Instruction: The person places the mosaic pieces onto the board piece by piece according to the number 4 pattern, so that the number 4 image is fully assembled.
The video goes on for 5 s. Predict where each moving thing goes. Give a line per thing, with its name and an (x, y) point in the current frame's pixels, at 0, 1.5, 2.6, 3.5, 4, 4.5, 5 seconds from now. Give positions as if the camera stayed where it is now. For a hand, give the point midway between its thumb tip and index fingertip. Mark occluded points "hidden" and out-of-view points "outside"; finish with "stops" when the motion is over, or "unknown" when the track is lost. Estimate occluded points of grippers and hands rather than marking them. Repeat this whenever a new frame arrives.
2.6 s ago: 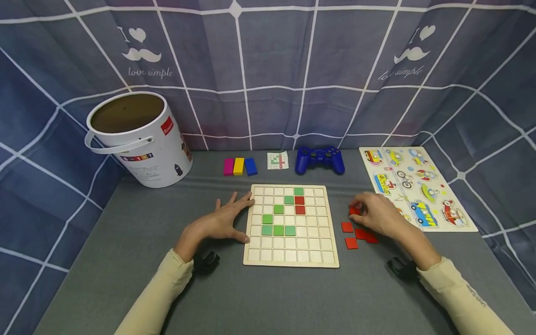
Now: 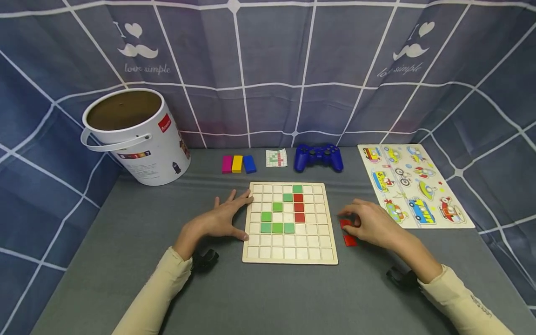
red square mosaic tile: (345, 223) (301, 228) stops
red square mosaic tile: (349, 240) (349, 240) (349, 240) (329, 238) (307, 240) (301, 240) (301, 240)
right hand: (341, 224) (299, 231) (353, 236) (326, 242) (304, 244) (298, 244) (329, 237)

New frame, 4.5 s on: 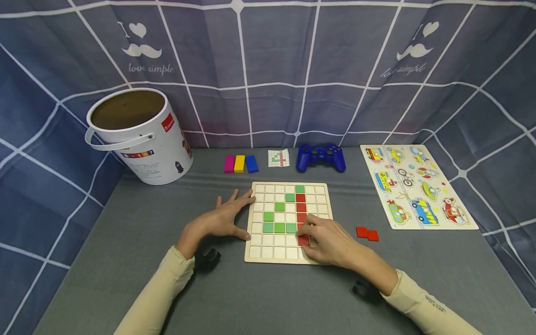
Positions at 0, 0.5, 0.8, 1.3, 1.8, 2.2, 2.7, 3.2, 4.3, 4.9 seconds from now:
red square mosaic tile: (362, 233) (362, 232) (363, 232) (354, 233) (331, 237) (313, 248) (304, 253) stops
right hand: (300, 244) (331, 237) (356, 234) (352, 235) (328, 240) (310, 252) (302, 258) (305, 258) (368, 237) (364, 238)

